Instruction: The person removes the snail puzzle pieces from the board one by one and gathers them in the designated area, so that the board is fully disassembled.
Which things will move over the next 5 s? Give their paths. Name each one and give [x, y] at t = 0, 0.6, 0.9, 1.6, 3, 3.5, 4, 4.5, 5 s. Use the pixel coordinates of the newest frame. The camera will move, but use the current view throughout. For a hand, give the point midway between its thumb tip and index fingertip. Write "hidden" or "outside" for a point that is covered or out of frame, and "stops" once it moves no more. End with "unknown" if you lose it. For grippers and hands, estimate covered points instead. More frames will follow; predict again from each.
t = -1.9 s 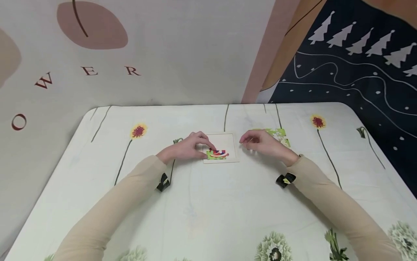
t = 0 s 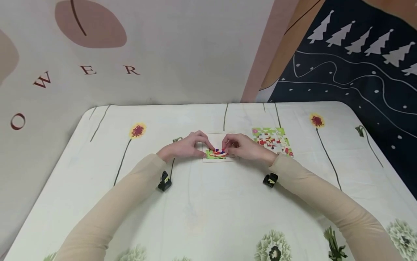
red and purple striped puzzle piece: [220, 154] [228, 153] [233, 152] [245, 150] [273, 152] stops
right hand: [219, 150] [228, 148] [233, 148] [245, 146] [271, 147] [273, 149] [272, 149] [272, 149] [268, 144]

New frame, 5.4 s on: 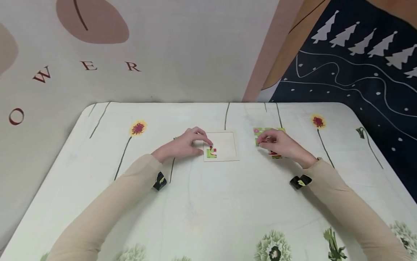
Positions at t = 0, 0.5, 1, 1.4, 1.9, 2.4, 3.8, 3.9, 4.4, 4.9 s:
green corner puzzle piece: [212, 153] [212, 153] [212, 153] [212, 153] [212, 153] [212, 152] [219, 150] [221, 149] [233, 147] [242, 147]
right hand: [253, 144] [234, 145] [221, 148] [214, 148] [210, 147] [210, 149] [215, 143] [217, 143] [229, 141] [240, 142]

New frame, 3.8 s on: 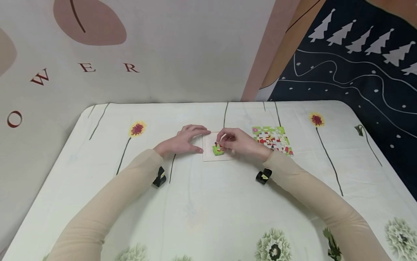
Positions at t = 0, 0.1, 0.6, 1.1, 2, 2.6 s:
green corner puzzle piece: [218, 149] [220, 149] [231, 147] [241, 146] [256, 149] [261, 152]
right hand: [214, 143] [216, 142] [228, 141] [239, 141] [254, 144] [258, 147]

